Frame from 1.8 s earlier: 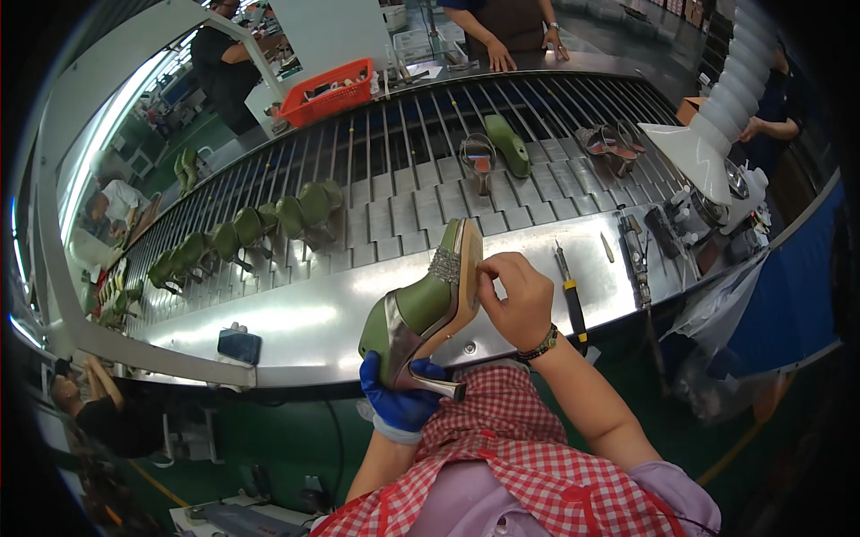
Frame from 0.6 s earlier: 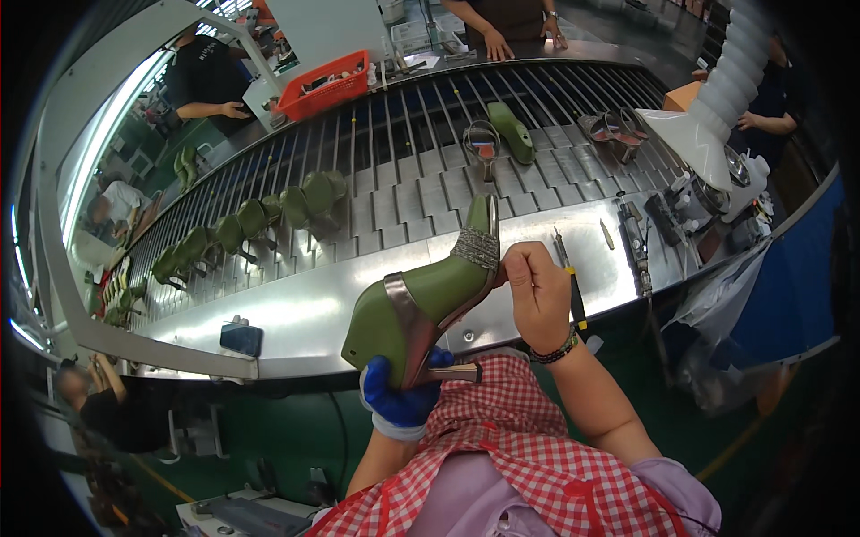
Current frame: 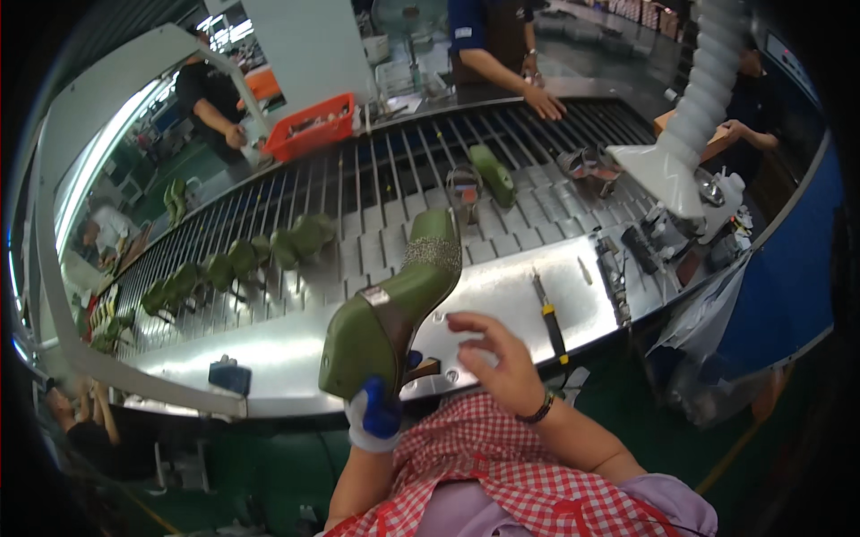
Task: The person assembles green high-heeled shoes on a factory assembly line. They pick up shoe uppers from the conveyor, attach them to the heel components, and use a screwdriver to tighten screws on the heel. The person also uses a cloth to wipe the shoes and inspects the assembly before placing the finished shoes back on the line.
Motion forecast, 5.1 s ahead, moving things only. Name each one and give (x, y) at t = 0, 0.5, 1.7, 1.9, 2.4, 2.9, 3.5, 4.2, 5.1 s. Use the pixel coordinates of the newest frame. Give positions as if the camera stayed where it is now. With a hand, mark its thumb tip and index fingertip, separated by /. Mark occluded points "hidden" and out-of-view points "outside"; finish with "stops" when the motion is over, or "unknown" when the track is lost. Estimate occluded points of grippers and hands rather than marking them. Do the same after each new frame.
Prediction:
metallic high-heeled sandal with rhinestone strap: (410, 311) (483, 272) (451, 308) (434, 292) (421, 306) (425, 303) (381, 258) (364, 312) (334, 432)
green plastic shoe last: (390, 311) (483, 281) (463, 328) (459, 316) (447, 326) (453, 323) (426, 386) (563, 194) (554, 156)
left hand: (372, 382)/(376, 335) (405, 318)/(398, 287) (392, 323)/(381, 299) (381, 318)/(375, 291) (367, 315)/(374, 304) (369, 311)/(376, 303) (359, 287)/(358, 272) (334, 335)/(351, 325) (401, 365)/(435, 341)
right hand: (462, 356)/(460, 316) (490, 366)/(480, 322) (469, 392)/(472, 352) (469, 390)/(465, 337) (461, 421)/(442, 379) (459, 410)/(436, 378) (451, 449)/(431, 431) (555, 209)/(561, 202) (423, 432)/(391, 422)

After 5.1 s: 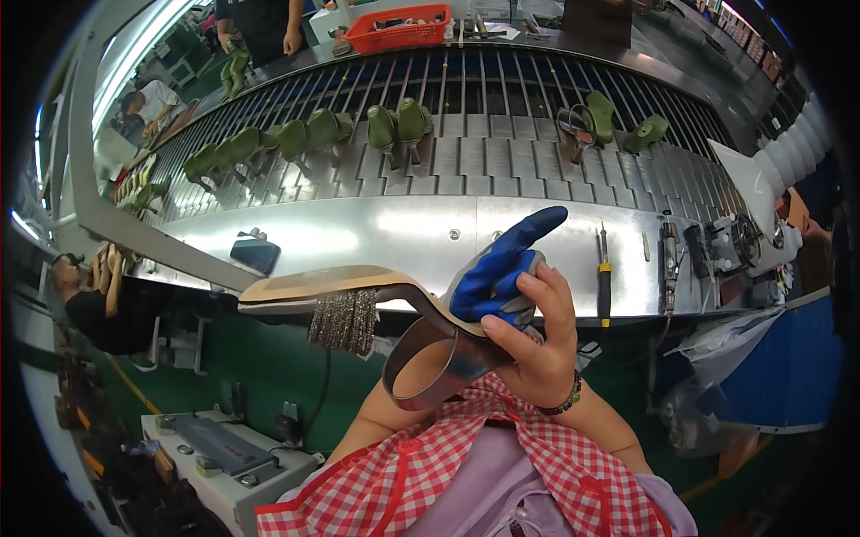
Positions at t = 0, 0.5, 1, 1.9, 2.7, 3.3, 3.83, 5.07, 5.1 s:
metallic high-heeled sandal with rhinestone strap: (396, 322) (412, 337) (416, 365) (449, 356) (439, 358) (438, 360) (394, 362) (501, 240) (505, 238)
left hand: (488, 268)/(519, 256) (497, 256)/(513, 222) (427, 364)/(441, 344) (476, 374)/(482, 359) (465, 365)/(471, 351) (461, 353)/(464, 339) (394, 351)/(405, 343) (419, 265)/(407, 245) (418, 263)/(407, 243)
right hand: (493, 343)/(481, 321) (492, 341)/(486, 328) (454, 364)/(443, 350) (429, 321)/(421, 314) (409, 308)/(406, 303) (409, 307)/(405, 301) (396, 335)/(378, 323) (508, 274)/(514, 260) (511, 268)/(513, 257)

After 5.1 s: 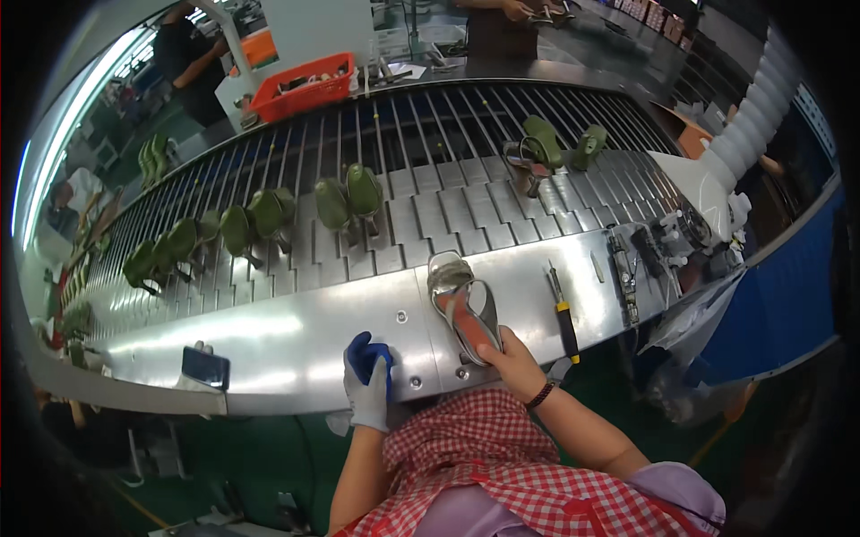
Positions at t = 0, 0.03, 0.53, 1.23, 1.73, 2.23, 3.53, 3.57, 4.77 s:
metallic high-heeled sandal with rhinestone strap: (461, 306) (464, 304) (488, 178) (501, 160) stops
metallic high-heeled sandal with rhinestone strap: (365, 205) (365, 205) (365, 205) (378, 200) (338, 273) (287, 341) (291, 393) (291, 393) (429, 436)
green plastic shoe last: (363, 191) (363, 191) (363, 191) (383, 184) (351, 293) (291, 355) (301, 412) (301, 412) (403, 483)
left hand: (387, 357)/(369, 338) (385, 354)/(368, 336) (393, 349)/(380, 333) (391, 351)/(382, 336) (337, 333)/(350, 308) (303, 382)/(303, 324) (367, 423)/(289, 367) (368, 425)/(289, 368) (328, 431)/(457, 404)
right hand: (479, 345)/(481, 328) (481, 339)/(479, 325) (472, 214)/(488, 194) (382, 188)/(388, 186) (390, 360)/(387, 288) (406, 408)/(405, 392) (454, 417)/(458, 411) (455, 416)/(458, 410) (478, 386)/(460, 374)

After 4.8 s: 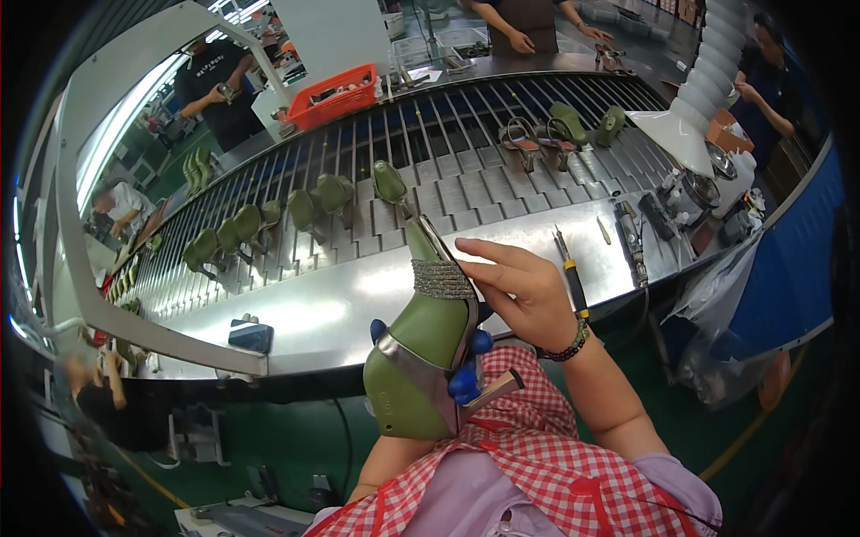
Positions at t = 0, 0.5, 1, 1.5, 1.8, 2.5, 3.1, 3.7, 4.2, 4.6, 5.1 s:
metallic high-heeled sandal with rhinestone strap: (450, 336) (384, 277) (453, 263) (457, 266) (464, 267) (456, 290) (308, 205) (384, 318) (430, 390) (445, 383) (440, 378)
green plastic shoe last: (421, 342) (394, 281) (474, 263) (482, 280) (485, 284) (482, 304) (455, 355) (459, 133) stops
left hand: (372, 323)/(471, 306) (381, 316)/(410, 261) (384, 280)/(405, 315) (370, 274)/(392, 314) (371, 272)/(393, 305) (387, 281)/(401, 316) (283, 250)/(316, 234) (432, 338)/(446, 331) (384, 386)/(386, 369) (424, 378)/(422, 371) (428, 379)/(428, 372)
right hand: (482, 282)/(466, 267) (466, 359)/(467, 304) (479, 337)/(478, 305) (477, 350)/(477, 312) (477, 360)/(480, 322) (486, 390)/(461, 344) (484, 394)/(462, 381) (422, 370)/(413, 326) (477, 399)/(475, 386) (472, 378)/(449, 359) (464, 371)/(438, 353)

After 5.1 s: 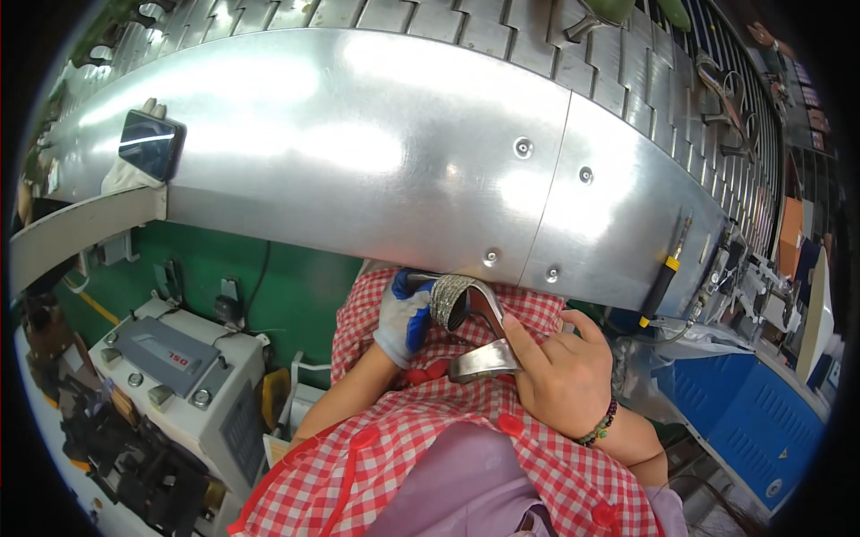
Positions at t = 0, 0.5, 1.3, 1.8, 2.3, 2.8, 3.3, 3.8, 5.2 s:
metallic high-heeled sandal with rhinestone strap: (473, 322) (466, 319) (455, 320) (450, 319) (448, 316) (443, 313) (416, 347) (522, 317) (678, 116)
left hand: (438, 285)/(440, 272) (433, 286)/(439, 275) (441, 305)/(444, 288) (436, 302)/(439, 287) (424, 293)/(439, 280) (419, 283)/(425, 269) (346, 306)/(331, 284) (401, 383)/(282, 219) (475, 243)/(493, 206)
right hand: (529, 360)/(511, 321) (523, 357)/(502, 313) (505, 348)/(481, 307) (497, 345)/(473, 303) (493, 342)/(470, 300) (481, 327)/(461, 287) (502, 396)/(466, 367) (594, 396)/(618, 358) (716, 172)/(705, 158)

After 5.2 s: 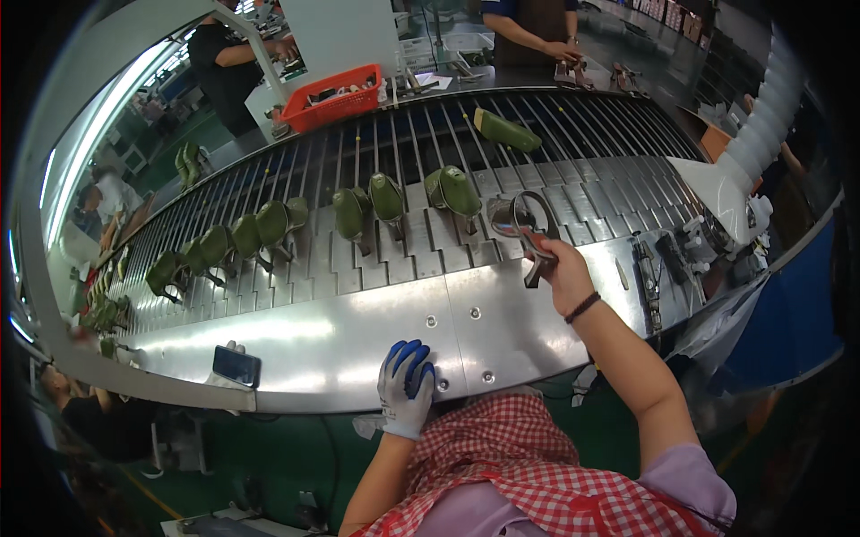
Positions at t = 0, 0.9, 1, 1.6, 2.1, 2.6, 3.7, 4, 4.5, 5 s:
metallic high-heeled sandal with rhinestone strap: (524, 228) (523, 170) stops
high-heeled sandal on green last: (454, 192) (463, 204) (460, 214) (392, 362) (365, 374) (352, 387) (343, 388) (395, 448) (432, 462) (431, 458)
left hand: (427, 371)/(423, 350) (419, 365)/(414, 351) (415, 363)/(408, 347) (366, 367)/(413, 344) (367, 399)/(376, 366) (362, 426)/(356, 374) (313, 406)/(356, 365) (399, 409)/(446, 415) (445, 432)/(501, 447) (460, 444)/(500, 430)
right hand: (544, 242)/(536, 241) (472, 196)/(472, 202) (479, 216)/(475, 217) (470, 437)/(470, 401) (464, 454)/(470, 439) (469, 450)/(476, 445) (481, 491)/(491, 484) (508, 390)/(498, 397) (483, 374)/(464, 367) (482, 368)/(439, 352)

